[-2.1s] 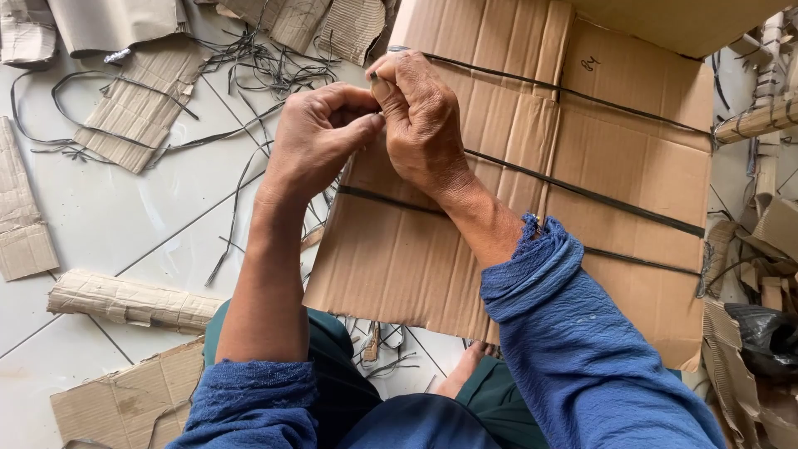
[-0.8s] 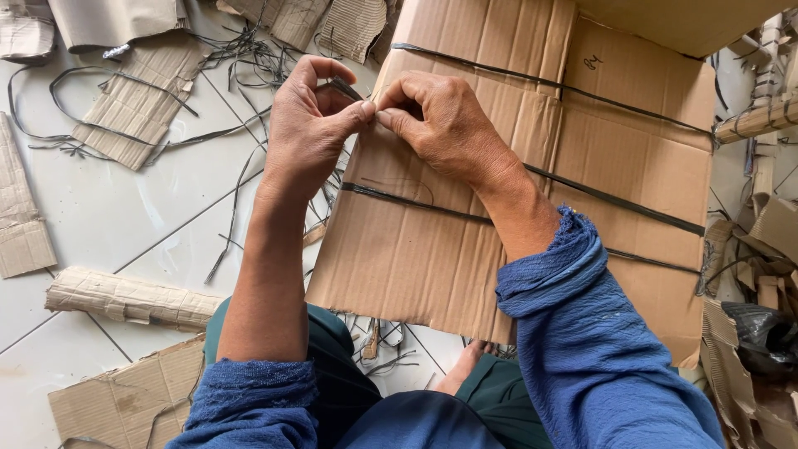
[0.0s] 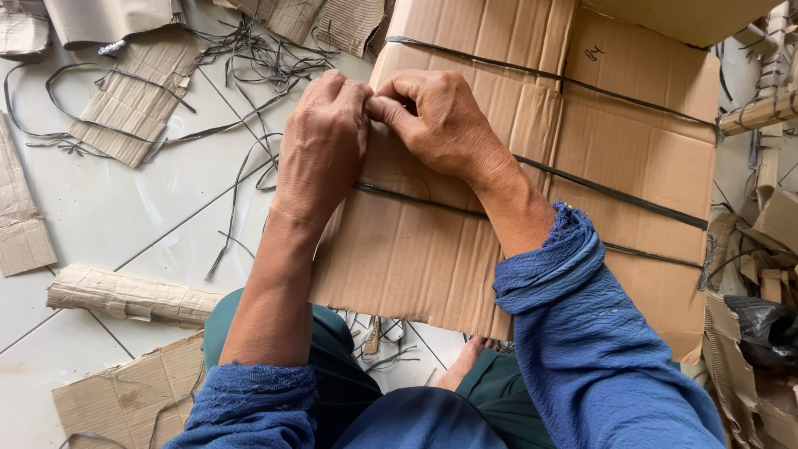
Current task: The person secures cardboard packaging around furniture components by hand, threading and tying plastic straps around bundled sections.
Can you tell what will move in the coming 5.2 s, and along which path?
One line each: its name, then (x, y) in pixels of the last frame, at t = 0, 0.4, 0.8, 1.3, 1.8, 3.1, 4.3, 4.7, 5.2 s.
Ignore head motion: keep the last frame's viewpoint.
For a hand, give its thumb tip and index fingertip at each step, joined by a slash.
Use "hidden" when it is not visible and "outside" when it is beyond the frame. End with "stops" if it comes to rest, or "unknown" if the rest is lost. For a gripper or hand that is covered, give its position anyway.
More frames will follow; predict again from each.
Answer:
left hand: (360, 102)/(363, 105) (372, 95)/(381, 95) (371, 95)/(371, 101) (370, 97)/(374, 101) (370, 97)/(375, 99) (367, 103)/(359, 114) (362, 100)/(356, 116) (369, 97)/(360, 111) (360, 102)/(353, 117)
right hand: (370, 101)/(381, 122) (372, 84)/(363, 92) (377, 96)/(373, 107) (383, 99)/(377, 109) (391, 99)/(382, 102) (398, 107)/(386, 108) (383, 102)/(365, 97) (384, 100)/(382, 98) (386, 103)/(377, 101)

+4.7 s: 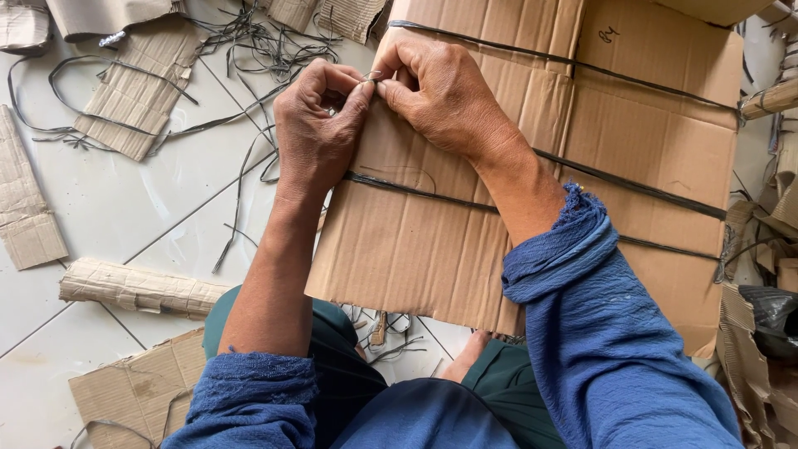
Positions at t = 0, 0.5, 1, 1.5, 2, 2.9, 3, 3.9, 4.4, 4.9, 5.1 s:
left hand: (367, 84)/(358, 99) (358, 89)/(351, 105) (353, 94)/(344, 109) (353, 94)/(345, 108) (353, 93)/(347, 108) (363, 93)/(352, 108) (364, 92)/(352, 109) (357, 104)/(348, 120) (341, 90)/(329, 98) (337, 85)/(324, 98) (340, 83)/(327, 96)
right hand: (383, 86)/(380, 84) (386, 89)/(376, 87) (374, 94)/(378, 100) (380, 87)/(369, 87) (371, 84)/(365, 85) (389, 91)/(380, 91) (393, 90)/(381, 88) (383, 108)/(399, 94) (361, 94)/(364, 96) (373, 105)/(383, 93) (375, 88)/(393, 89)

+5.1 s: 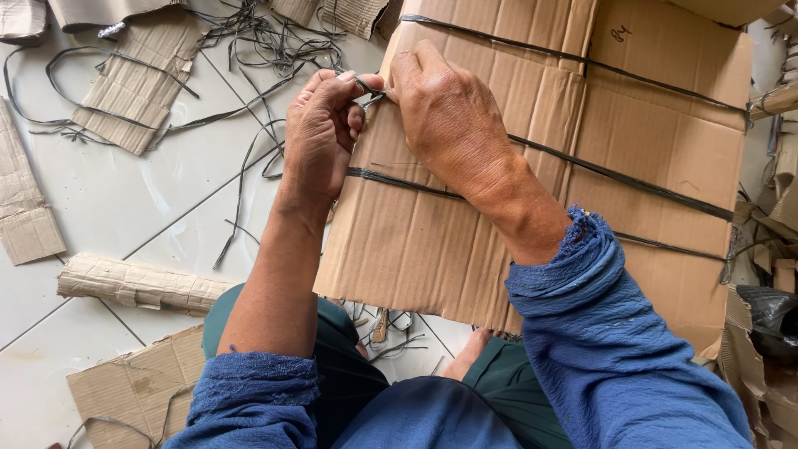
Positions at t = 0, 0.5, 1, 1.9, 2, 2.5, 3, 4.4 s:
left hand: (352, 80)/(339, 93) (353, 77)/(340, 91) (351, 79)/(332, 88) (339, 61)/(336, 71) (338, 59)/(330, 66) (448, 229)/(421, 164) (361, 254)/(338, 195) (284, 370)/(261, 329)
right hand: (387, 85)/(405, 87) (385, 95)/(374, 91) (381, 97)/(405, 98) (376, 108)/(397, 90) (386, 133)/(394, 79) (533, 264)/(541, 196) (646, 286)/(663, 238) (355, 355)/(353, 312)

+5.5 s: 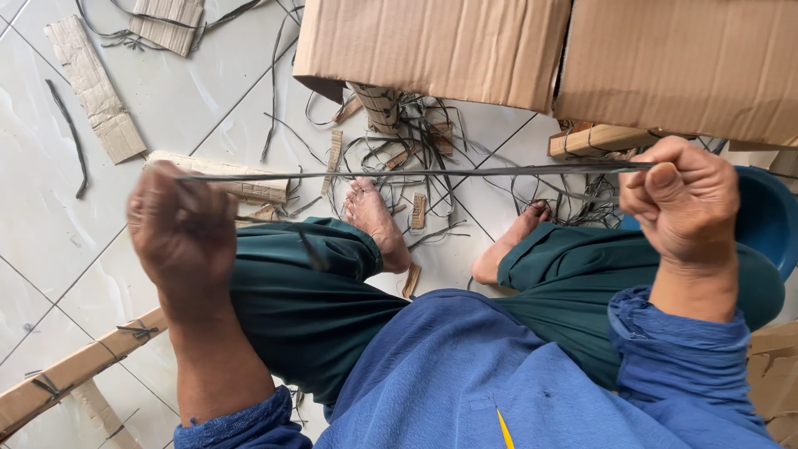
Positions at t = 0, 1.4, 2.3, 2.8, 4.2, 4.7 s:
dark gray plastic strap: (418, 173) (519, 215) (548, 96) (612, 124) hidden hidden
left hand: (160, 175)/(181, 211) (443, 226)/(445, 221) outside outside unknown
right hand: (659, 171)/(636, 172) (682, 231)/(683, 216) (719, 75)/(707, 95) outside unknown

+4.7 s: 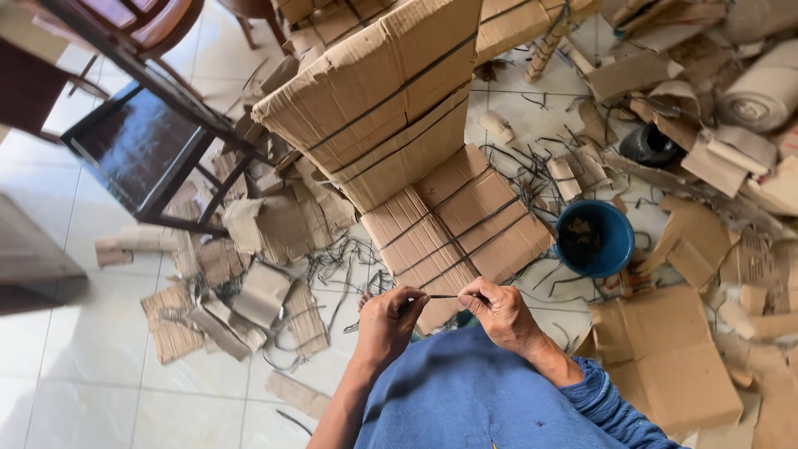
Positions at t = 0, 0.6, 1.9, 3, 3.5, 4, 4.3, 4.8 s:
dark gray plastic strap: (441, 297) (368, 288) (246, 125) (371, 30) (417, 35) (435, 94) (472, 109) (447, 165)
left hand: (424, 297)/(424, 298) (339, 279)/(344, 277) (212, 170)/(220, 177) (290, 139)/(294, 146) unknown
right hand: (461, 295)/(463, 301) (395, 299)/(391, 308) (289, 97)/(263, 76) outside outside (484, 73)/(477, 72) (480, 113)/(475, 111) (442, 169)/(445, 168)

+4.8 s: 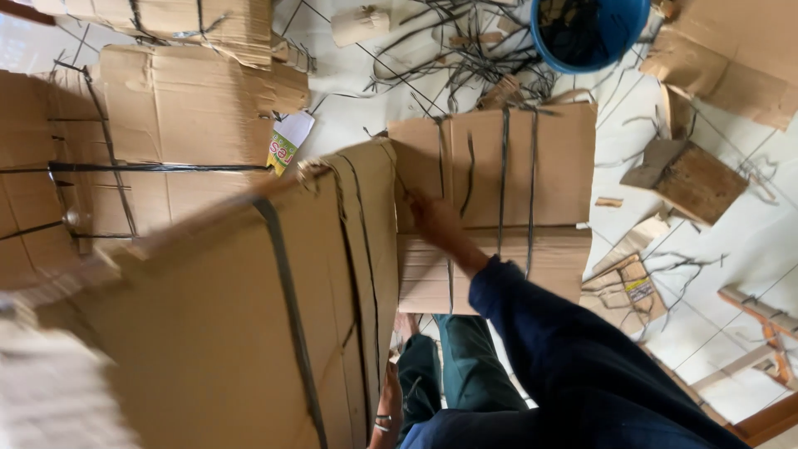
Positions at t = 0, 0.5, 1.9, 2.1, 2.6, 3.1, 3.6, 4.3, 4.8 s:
dark gray plastic strap: (398, 172) (404, 218) (415, 278) (410, 273) (407, 283) (404, 299) (405, 302) (411, 297) (412, 305)
left hand: (387, 332)/(388, 321) (402, 344)/(421, 358) (412, 320)/(427, 322) (412, 317)/(427, 317) (408, 319)/(410, 335) (404, 329)/(409, 331) (405, 335)/(415, 332) (406, 338)/(399, 334) (414, 335)/(413, 333)
right hand: (410, 202)/(408, 192) (410, 264)/(403, 253) (426, 323)/(419, 315) (426, 328)/(420, 321) (455, 344)/(442, 333) (433, 341)/(433, 342) (430, 341)/(415, 341) (413, 338)/(413, 330) (451, 339)/(443, 342)

